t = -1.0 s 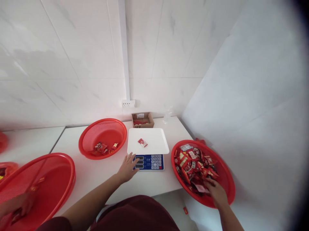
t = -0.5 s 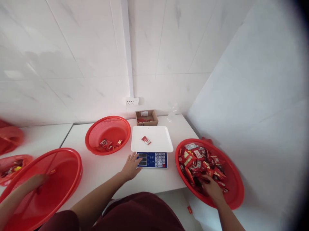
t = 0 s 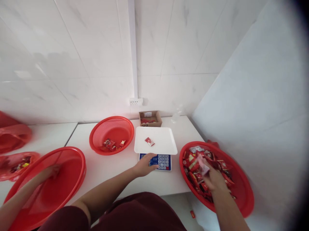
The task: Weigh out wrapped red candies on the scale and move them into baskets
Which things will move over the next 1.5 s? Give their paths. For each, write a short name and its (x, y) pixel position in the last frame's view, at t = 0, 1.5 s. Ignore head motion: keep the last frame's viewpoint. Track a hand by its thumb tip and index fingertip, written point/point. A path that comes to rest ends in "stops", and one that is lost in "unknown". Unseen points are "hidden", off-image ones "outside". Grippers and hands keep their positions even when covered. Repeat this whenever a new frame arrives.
pink candy packet: (203, 165) (133, 163)
left hand: (158, 166)/(157, 154) (136, 158)/(135, 153)
right hand: (195, 157)/(195, 156) (161, 145)/(164, 144)

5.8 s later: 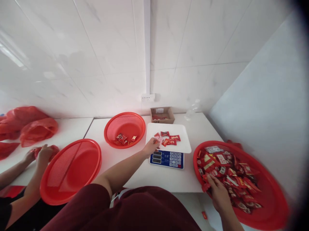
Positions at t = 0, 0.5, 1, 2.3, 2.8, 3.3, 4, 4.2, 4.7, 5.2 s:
left hand: (162, 143)/(159, 140) (156, 159)/(156, 158) (145, 165)/(146, 164) (175, 144)/(171, 131) (178, 142)/(176, 133) (177, 141)/(176, 133) unknown

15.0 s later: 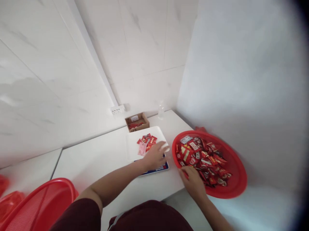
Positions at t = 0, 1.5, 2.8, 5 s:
red and white candy packet: (140, 142) (139, 142) (99, 164) (99, 164)
left hand: (170, 162)/(171, 151) (154, 148)/(150, 138) unknown

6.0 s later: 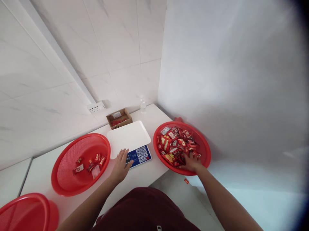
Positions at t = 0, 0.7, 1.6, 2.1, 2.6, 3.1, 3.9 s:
small dark red and white candy packet: hidden hidden (157, 145) (147, 142) (125, 136) stops
red candy packet with white picture: hidden hidden (155, 155) (144, 150) (129, 140) stops
long dark red wrapped candy: hidden hidden (166, 143) (168, 143) (172, 149) (155, 158) (144, 163)
left hand: (131, 160)/(129, 150) (136, 161)/(134, 151) (161, 148)/(159, 143) (148, 140)/(145, 140) (127, 137)/(123, 137) (158, 159)/(159, 157) (147, 160)/(144, 159)
right hand: (181, 165)/(184, 151) (187, 149)/(190, 145) (159, 146)/(161, 141) (163, 144)/(164, 144) (166, 148)/(167, 148) (149, 163)/(150, 159) (167, 147)/(167, 150)

